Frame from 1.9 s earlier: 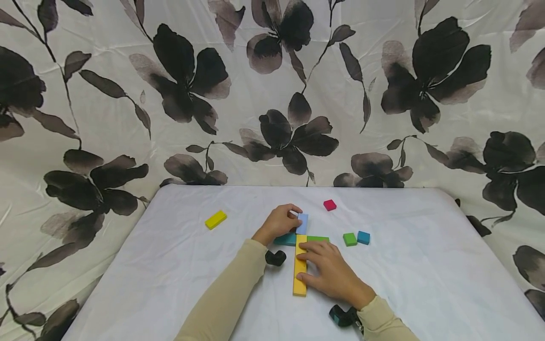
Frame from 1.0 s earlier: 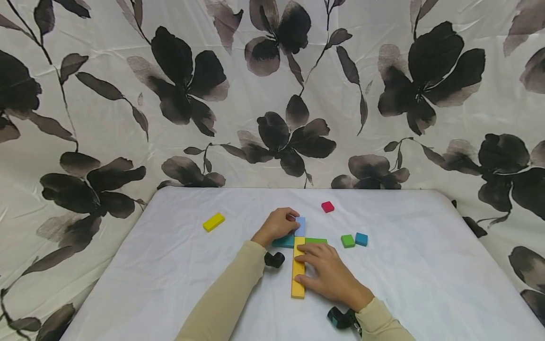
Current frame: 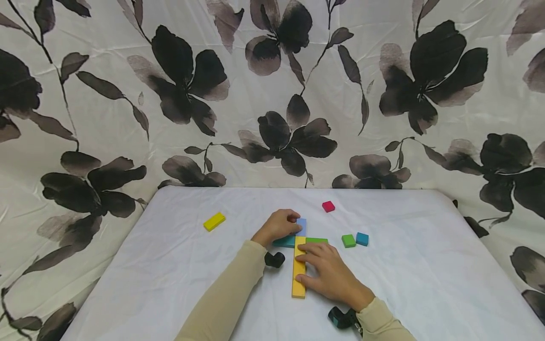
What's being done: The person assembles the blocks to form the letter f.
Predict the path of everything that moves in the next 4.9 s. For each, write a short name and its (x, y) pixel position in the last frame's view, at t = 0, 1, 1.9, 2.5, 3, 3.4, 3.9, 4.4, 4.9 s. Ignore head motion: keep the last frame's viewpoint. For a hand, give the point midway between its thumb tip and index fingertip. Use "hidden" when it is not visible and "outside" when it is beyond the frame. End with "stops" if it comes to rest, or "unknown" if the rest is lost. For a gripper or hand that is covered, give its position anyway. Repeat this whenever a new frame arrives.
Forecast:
left hand: (293, 221) (288, 215) (260, 206) (245, 206) (229, 205) (218, 203) (208, 203) (205, 208) (208, 211)

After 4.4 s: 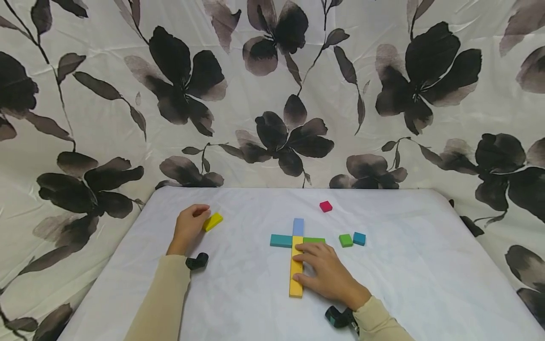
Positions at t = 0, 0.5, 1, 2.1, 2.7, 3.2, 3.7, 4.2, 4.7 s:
bright yellow rectangular block: (214, 222) (214, 222) (214, 220) (215, 218) (220, 214) (226, 213) (236, 215) (249, 214) (257, 214)
left hand: (202, 208) (206, 211) (210, 213) (213, 215) (216, 210) (223, 208) (233, 208) (245, 207) (251, 210)

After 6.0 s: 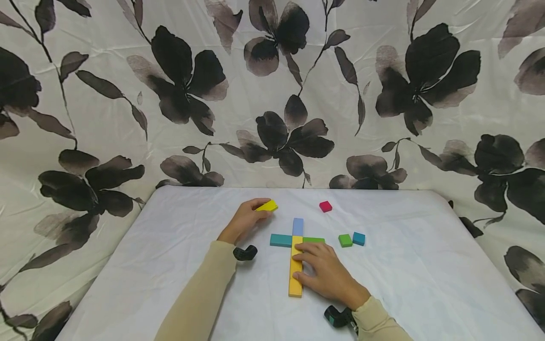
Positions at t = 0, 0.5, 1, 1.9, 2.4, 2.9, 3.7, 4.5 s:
bright yellow rectangular block: (267, 207) (276, 205) (285, 204) (296, 203) (301, 204) (304, 206) stops
left hand: (263, 206) (270, 205) (278, 203) (288, 202) (292, 203) (294, 204) (295, 208) (295, 210)

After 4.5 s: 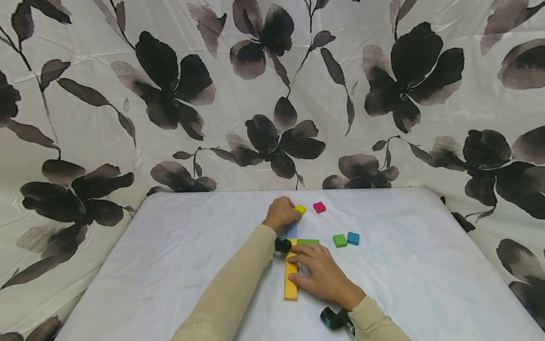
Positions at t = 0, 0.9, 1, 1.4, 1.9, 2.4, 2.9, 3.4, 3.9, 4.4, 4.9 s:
left hand: (289, 212) (289, 212) (289, 212) (289, 212) (288, 212) (277, 213) (271, 221) (273, 231) (276, 240) (281, 248) (284, 253)

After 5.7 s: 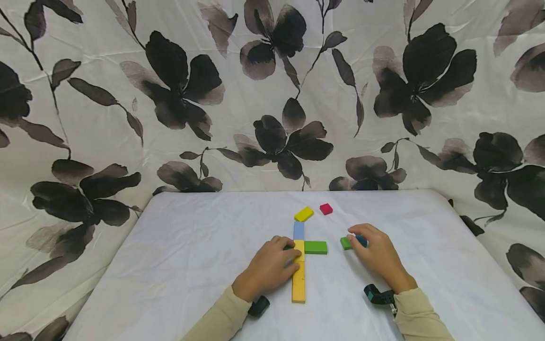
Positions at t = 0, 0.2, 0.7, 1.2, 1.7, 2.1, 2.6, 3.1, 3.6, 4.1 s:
right hand: (339, 231) (338, 231) (331, 221) (326, 212) (321, 208) (319, 208) (318, 208) (320, 209) (319, 209) (315, 208)

